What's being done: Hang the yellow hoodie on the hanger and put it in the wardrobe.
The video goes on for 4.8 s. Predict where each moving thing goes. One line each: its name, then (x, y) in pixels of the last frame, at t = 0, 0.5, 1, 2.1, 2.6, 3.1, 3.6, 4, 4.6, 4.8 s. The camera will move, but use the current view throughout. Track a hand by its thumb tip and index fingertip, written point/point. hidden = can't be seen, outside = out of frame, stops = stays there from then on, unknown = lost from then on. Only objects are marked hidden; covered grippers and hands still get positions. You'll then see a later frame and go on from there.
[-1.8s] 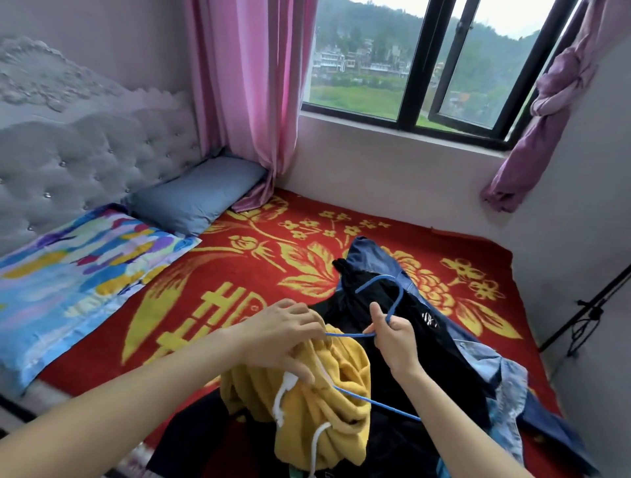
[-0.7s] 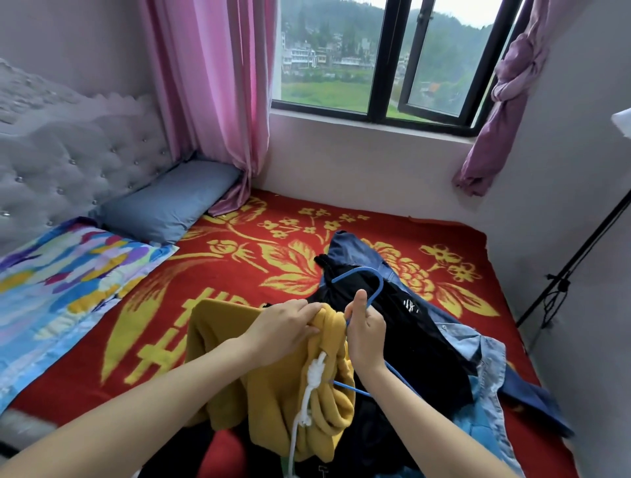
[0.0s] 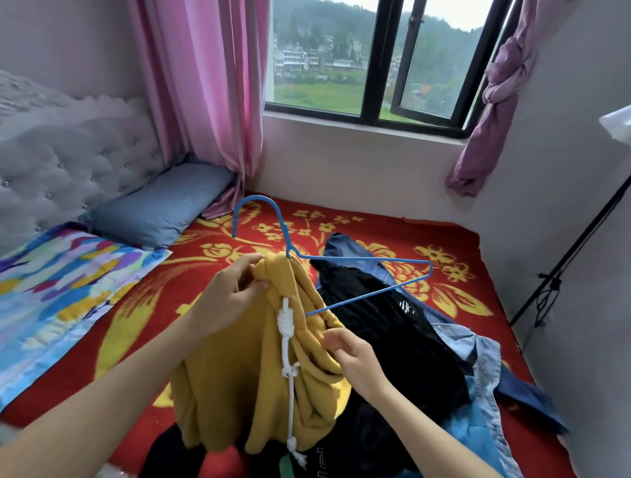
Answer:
yellow hoodie: (258, 360) (249, 334) (253, 350) (254, 301) (270, 336) (259, 338) (244, 327) (162, 371) outside outside
blue hanger: (299, 260) (255, 209) (211, 256) (227, 178) (257, 217) (273, 203) (244, 188) (99, 226) hidden hidden
left hand: (269, 281)/(275, 260) (242, 243)/(239, 219) (197, 283)/(208, 251) (199, 207)/(217, 179) (224, 240)/(234, 218) (160, 246)/(178, 236) (111, 249)/(133, 236) outside unknown
right hand: (338, 352)/(319, 340) (286, 367)/(281, 357) (359, 319)/(386, 318) (320, 165)/(350, 185) (306, 259)/(319, 263) (326, 225)/(332, 233) (304, 211)/(306, 218) (199, 237)/(210, 241) outside outside

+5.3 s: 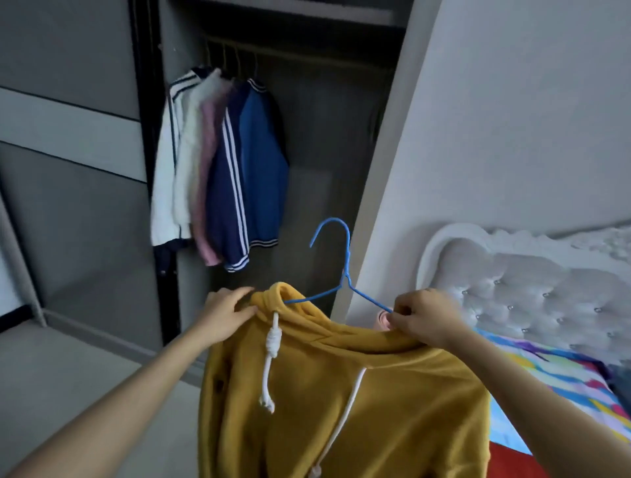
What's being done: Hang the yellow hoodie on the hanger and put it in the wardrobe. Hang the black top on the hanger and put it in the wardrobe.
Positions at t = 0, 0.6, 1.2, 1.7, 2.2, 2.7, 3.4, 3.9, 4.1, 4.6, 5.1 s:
yellow hoodie: (340, 399) (301, 289) (281, 207) (233, 117) (207, 95) (221, 104) (219, 113) stops
blue hanger: (345, 283) (312, 226) (297, 170) (269, 95) (264, 66) (252, 78) stops
pink hanger: hidden hidden (381, 115) (381, 115) (381, 115) (381, 115) (381, 115) (383, 117) (386, 119) (385, 116) (357, 99)
left hand: (255, 305)/(251, 284) (217, 272)/(215, 268) (224, 188)/(227, 186) (225, 100)/(223, 90) (230, 89)/(229, 86) (230, 95)/(228, 78) (255, 90)/(261, 83) (292, 109)/(298, 104) (288, 110)/(294, 105) (270, 106)/(275, 101) (278, 112)/(283, 96)
right hand: (386, 310)/(402, 321) (325, 253)/(326, 260) (294, 184)/(293, 187) (276, 109)/(275, 114) (265, 70)/(270, 73) (256, 93)/(254, 94) (299, 103)/(306, 103) (370, 124)/(375, 116) (375, 126)/(379, 128) (372, 123)/(374, 127) (354, 115)/(359, 118)

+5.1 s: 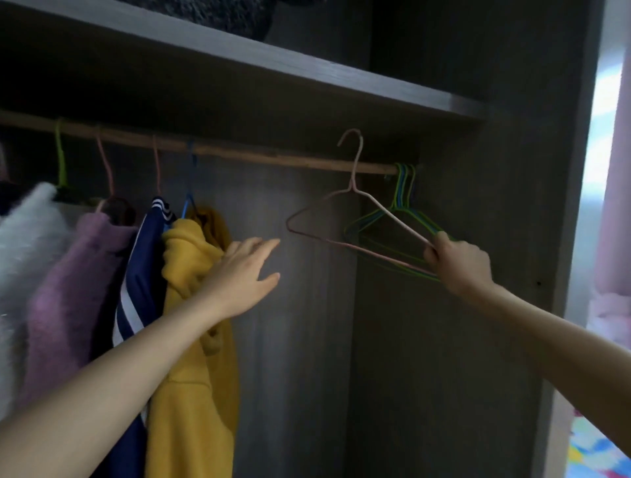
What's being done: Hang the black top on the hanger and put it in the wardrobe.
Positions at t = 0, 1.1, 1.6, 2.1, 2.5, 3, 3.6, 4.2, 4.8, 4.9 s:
pink hanger: (357, 212) outside hidden hidden hidden hidden hidden hidden hidden hidden
left hand: (281, 266)/(278, 229) outside/(603, 395) outside unknown
right hand: (428, 245)/(438, 248) outside unknown

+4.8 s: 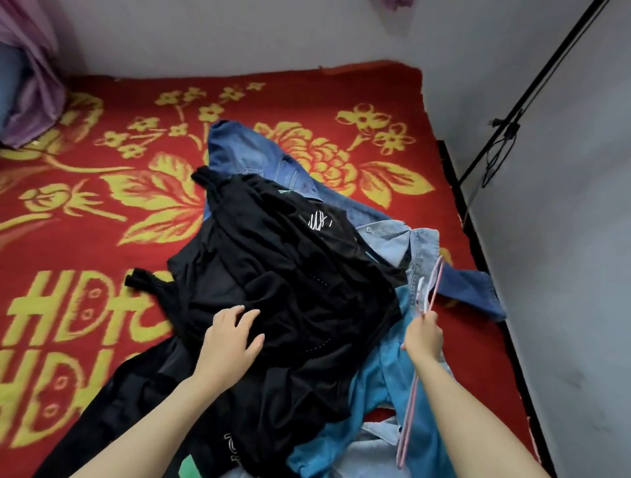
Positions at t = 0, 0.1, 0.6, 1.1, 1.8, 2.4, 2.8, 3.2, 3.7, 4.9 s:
pink hanger: (422, 325) (417, 324) (387, 307) (392, 334) (338, 358) (331, 334) (354, 323) hidden hidden (225, 405)
black top: (281, 296) (281, 296) (285, 289) (273, 296) (210, 315) (252, 297) (229, 321) hidden hidden outside
left hand: (262, 330)/(254, 303) (268, 330)/(259, 304) (235, 324)/(227, 304) (214, 340)/(212, 319) (126, 399)/(132, 375) (158, 387)/(162, 371) (171, 347)/(175, 333) (219, 275)/(229, 244) outside/(231, 332) outside/(86, 434)
right hand: (425, 323)/(426, 322) (417, 318)/(419, 320) (364, 310)/(386, 321) (382, 324)/(385, 326) (334, 350)/(334, 351) (304, 335)/(311, 339) (340, 318)/(342, 321) unknown

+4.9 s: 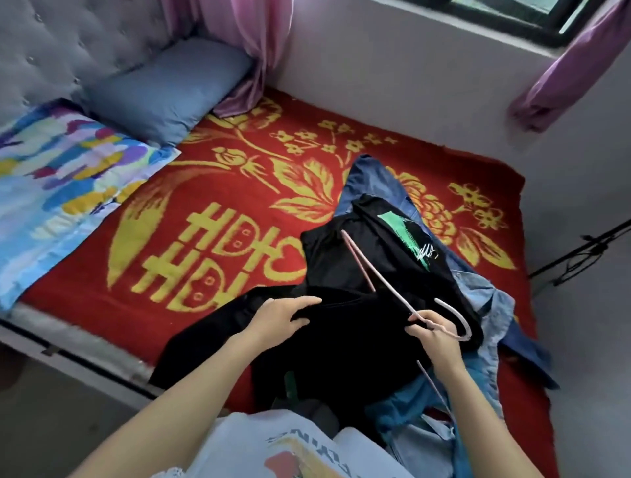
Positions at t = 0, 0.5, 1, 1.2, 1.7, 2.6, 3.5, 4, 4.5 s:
pink hanger: (409, 315) (444, 334) (483, 336) (519, 353) (540, 397) (542, 421) (467, 342) (465, 305) (454, 291)
black top: (340, 350) (346, 353) (327, 370) (329, 360) (349, 351) (356, 349) (361, 346) (384, 332) (369, 333)
left hand: (306, 318)/(319, 296) (315, 316)/(313, 315) (330, 319)/(318, 323) (348, 291)/(330, 297) (380, 278)/(364, 281) (396, 275)/(385, 280) (397, 279)/(394, 284) (418, 244)/(416, 250) (372, 261)/(382, 253)
right hand: (406, 331)/(408, 326) (444, 327)/(443, 341) (488, 325)/(486, 326) (524, 338)/(522, 344) (544, 385)/(537, 393) (549, 410)/(538, 415) (451, 326)/(457, 341) (442, 301)/(462, 299) (431, 287)/(462, 288)

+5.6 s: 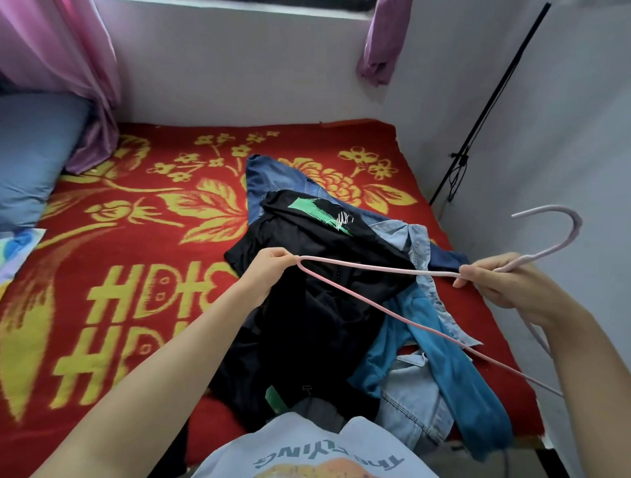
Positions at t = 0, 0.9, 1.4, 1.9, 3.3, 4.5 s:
pink hanger: (458, 286) (424, 282) (421, 282) (449, 276) (345, 208) (295, 270)
black top: (301, 335) (291, 336) (295, 333) (287, 329) (286, 244) (276, 349)
left hand: (298, 259)/(296, 268) (284, 262)/(289, 268) (296, 256)/(299, 253) (278, 259)/(281, 253) (268, 46)/outside (256, 303)/(255, 292)
right hand: (460, 269)/(453, 287) (413, 263)/(414, 281) (406, 263)/(408, 281) (439, 256)/(436, 275) (298, 171)/(314, 194) (268, 256)/(296, 264)

